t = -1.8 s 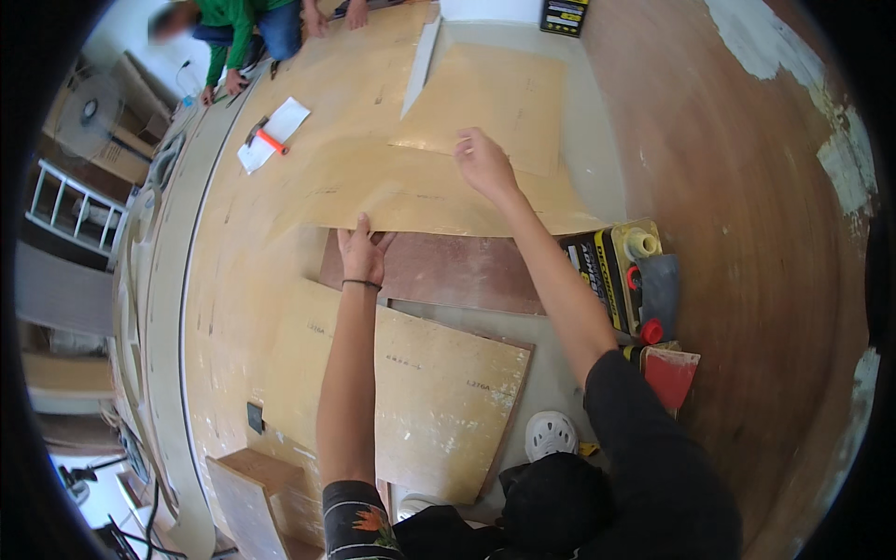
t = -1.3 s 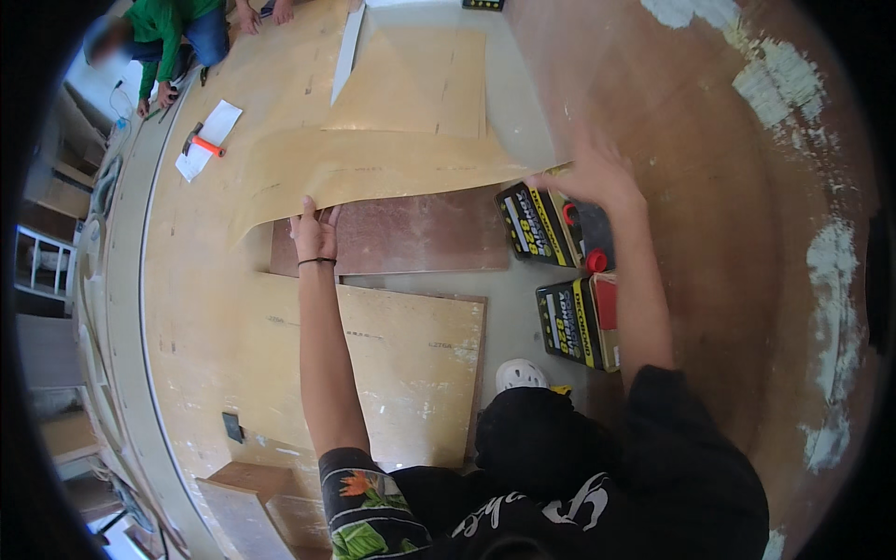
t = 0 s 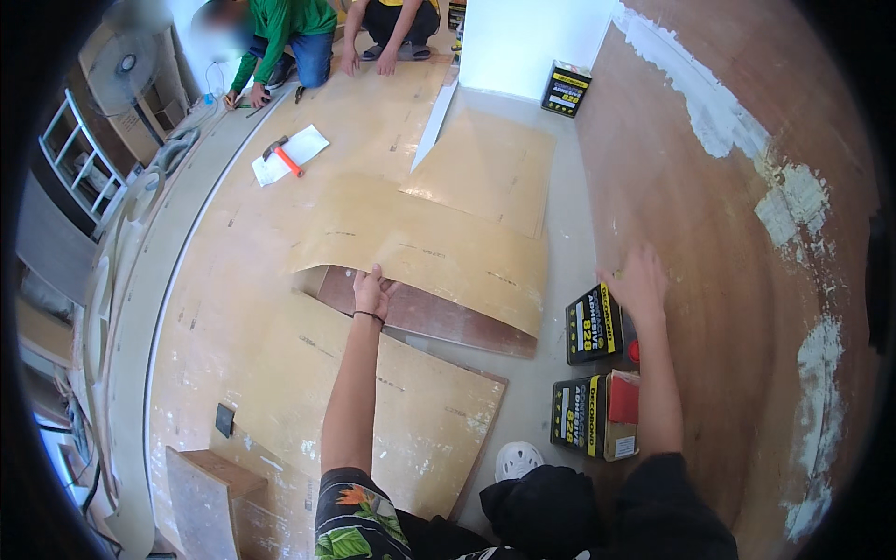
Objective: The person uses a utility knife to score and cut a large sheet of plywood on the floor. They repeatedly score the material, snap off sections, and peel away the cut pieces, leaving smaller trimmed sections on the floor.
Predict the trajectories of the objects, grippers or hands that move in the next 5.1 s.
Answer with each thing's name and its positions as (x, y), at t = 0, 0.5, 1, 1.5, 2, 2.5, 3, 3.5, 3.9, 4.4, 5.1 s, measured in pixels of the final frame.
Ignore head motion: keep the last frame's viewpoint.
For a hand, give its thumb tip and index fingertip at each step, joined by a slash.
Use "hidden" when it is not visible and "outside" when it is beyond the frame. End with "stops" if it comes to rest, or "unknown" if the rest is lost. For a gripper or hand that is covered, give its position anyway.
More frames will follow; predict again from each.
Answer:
large tan laminate sheet: (427, 252) (425, 254) (426, 255) (436, 243) (440, 248) (432, 263) (466, 230) (402, 136) (326, 111) (264, 199) (193, 283)
small tan laminate sheet: (487, 168) (487, 168) (487, 171) (505, 149) stops
clean red plastic spreader: hidden hidden hidden (489, 203) (482, 203) (484, 187) (597, 276) (622, 315) (632, 320) stops
paint-stained tan laminate panel: (399, 413) (399, 413) (399, 413) (399, 413) (399, 413) (399, 413) (399, 413) (399, 413) (399, 413) (372, 407) (385, 416)
left hand: (376, 266)/(375, 258) (373, 280)/(372, 272) (375, 287)/(370, 279) (374, 274)/(374, 266) (378, 286)/(377, 278) (365, 303)/(363, 292) (385, 223)/(378, 204) (335, 121)/(349, 114) (231, 109)/(256, 103) (61, 221)/(87, 189) unknown
right hand: (603, 273)/(635, 245) (526, 230)/(540, 233) (530, 222)/(538, 225) (565, 180)/(559, 186) (486, 215)/(502, 206) (492, 183)/(506, 174) (633, 264)/(629, 253) (647, 301)/(652, 293) (575, 331)/(586, 311) (494, 390)/(507, 383) (499, 360)/(500, 357)

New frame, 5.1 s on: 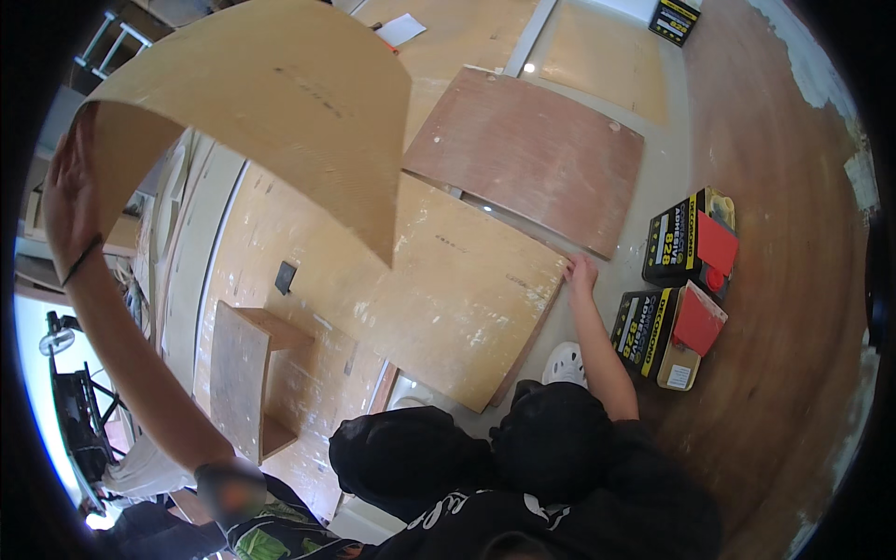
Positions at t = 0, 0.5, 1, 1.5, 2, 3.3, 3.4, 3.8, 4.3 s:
large tan laminate sheet: (273, 105) (236, 143) (210, 188) (192, 227) (209, 211) (179, 53) (166, 48) (117, 79) (147, 330)
reddish-brown plywood board: (529, 157) (529, 157) (516, 154) (522, 151) (521, 150) (382, 195) (337, 197) (231, 350) (268, 373)
paint-stained tan laminate panel: (448, 287) (430, 283) stops
right hand: (575, 255)/(577, 253) (608, 247)/(606, 252) (613, 233)/(624, 246) (622, 216)/(630, 241) (614, 220)/(617, 242) (604, 233)/(576, 194) (582, 229)/(553, 191) (318, 292)/(297, 288) (289, 308)/(291, 319)

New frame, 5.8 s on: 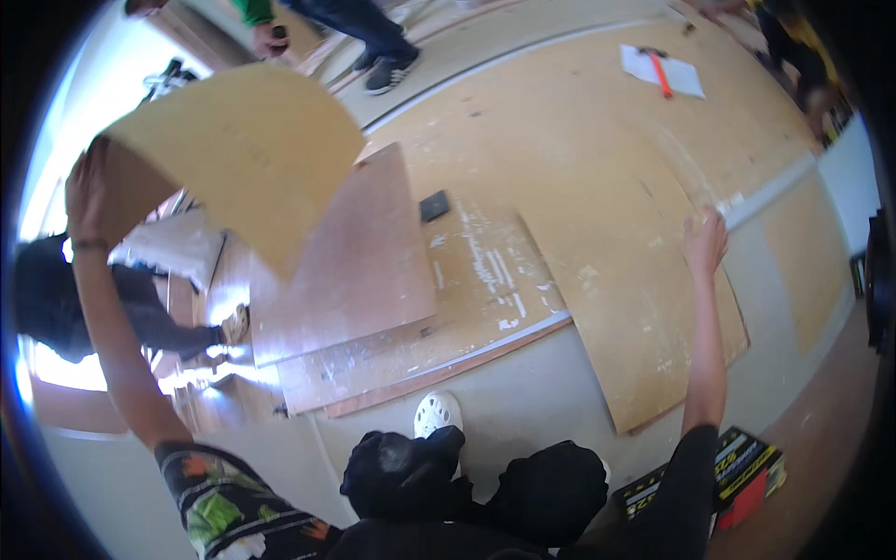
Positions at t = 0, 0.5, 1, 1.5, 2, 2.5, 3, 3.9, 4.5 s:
large tan laminate sheet: (238, 147) (240, 135) (300, 258) (337, 268) (350, 269) (294, 306) (288, 305) (298, 305) (241, 315)
left hand: (97, 166)/(103, 151) (85, 190)/(88, 171) (272, 331)/(280, 325) (254, 366)/(273, 361) (258, 350)/(259, 356) (273, 357)/(280, 355) (282, 355)/(274, 352) (275, 347)/(270, 342) (210, 352)/(209, 329)
right hand: (689, 219)/(708, 209) (335, 125)/(333, 139) (465, 233)/(476, 221) (472, 232)/(476, 220) (329, 294)/(320, 282) (298, 360)/(281, 352) (301, 357)/(285, 352) (292, 358)/(269, 339) (267, 335)/(241, 315)

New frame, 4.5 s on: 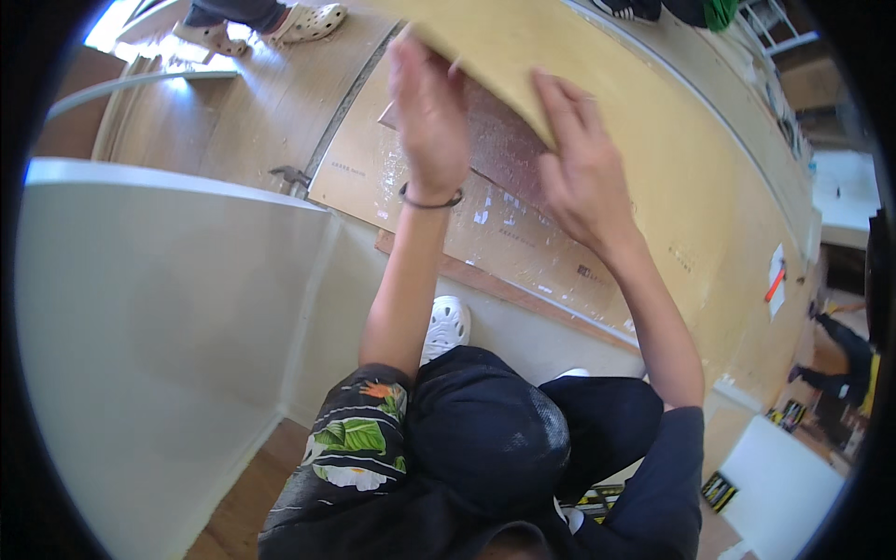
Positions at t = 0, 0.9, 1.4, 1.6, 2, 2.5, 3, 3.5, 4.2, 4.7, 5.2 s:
large tan laminate sheet: (602, 119) (720, 68) (703, 56) (683, 47) (552, 121) (545, 144) (549, 146) (561, 143) (565, 148) (609, 167) (598, 149)
left hand: (416, 55)/(440, 16) (674, 45)/outside (730, 210)/(636, 79) (712, 193)/(615, 70) (446, 109)/(438, 91) (423, 139)/(413, 125) (434, 155)/(428, 133) (424, 140)/(417, 116) (437, 139)/(433, 120) (451, 147)/(465, 115) (483, 102)/(478, 66)
right hand: (549, 160)/(545, 85) (797, 113)/(765, 96) (766, 111)/(735, 106) (725, 103)/(702, 105) (467, 194)/(474, 154) (478, 204)/(459, 178) (477, 200)/(458, 176) (468, 205)/(470, 145) (475, 213)/(469, 149) (472, 210)/(470, 147) (508, 201)/(517, 131)

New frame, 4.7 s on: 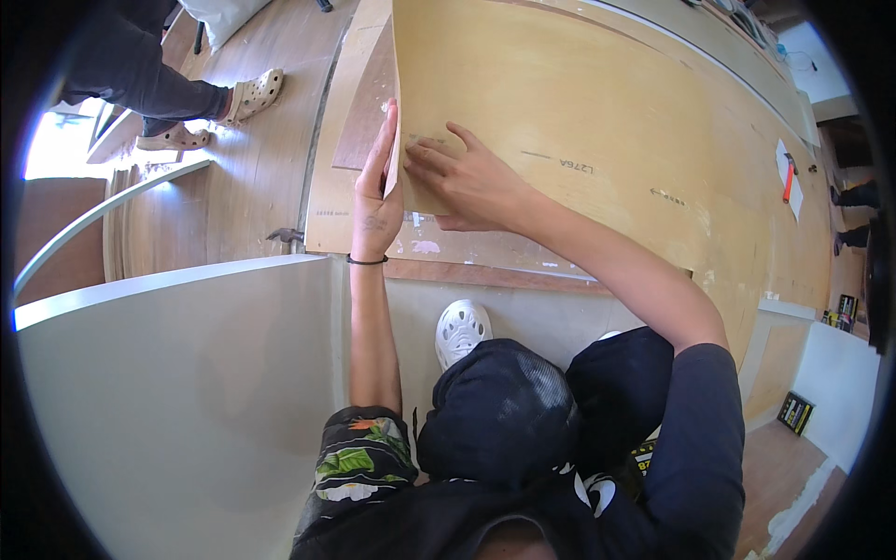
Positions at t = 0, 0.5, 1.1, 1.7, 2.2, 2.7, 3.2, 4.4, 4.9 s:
large tan laminate sheet: (553, 126) (513, 117) (548, 41) (543, 82) (535, 117) (534, 131) (536, 149) (587, 151) (610, 155)
left hand: (396, 167)/(397, 134) (380, 126)/(371, 94) outside outside (389, 158)/(358, 135) (362, 187)/(366, 179) (389, 250)/(396, 268) (460, 273)/(450, 266) (463, 276)/(450, 264)
right hand: (442, 216)/(416, 160) (461, 197)/(439, 132) (592, 83)/(585, 21) (520, 123)/(497, 53) (435, 213)/(410, 155) (675, 90)/(676, 77) (714, 247)/(709, 244) (705, 233)/(697, 232) (704, 231)/(704, 229)

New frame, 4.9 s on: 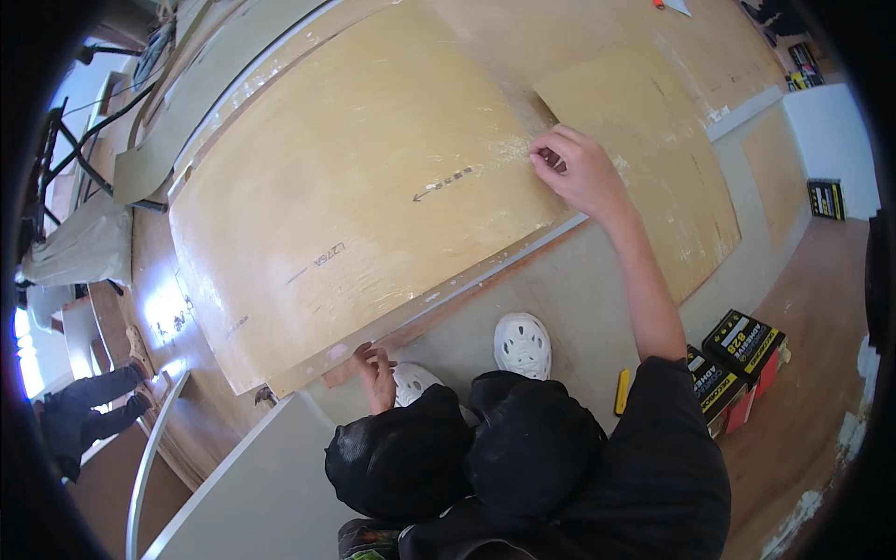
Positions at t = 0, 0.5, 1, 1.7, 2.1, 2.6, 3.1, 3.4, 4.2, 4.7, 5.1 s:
large tan laminate sheet: (364, 196) (349, 205) (341, 208) (284, 266) (181, 346) (84, 241) (153, 116) (155, 105) (145, 114) (149, 121) (150, 126)
left hand: (380, 350)/(369, 344) (385, 351)/(369, 344) (359, 343)/(362, 341) (258, 352)/(250, 346) (144, 413)/(133, 374) (298, 242)/(262, 219) (242, 269)/(232, 256) (236, 267)/(233, 263) (208, 298)/(205, 292) (214, 279)/(213, 281) (194, 337)/(188, 329)
right hand: (540, 157)/(540, 154) (552, 138)/(554, 141) (603, 159)/(601, 169) (503, 291)/(504, 279) (334, 310)/(277, 279) unknown

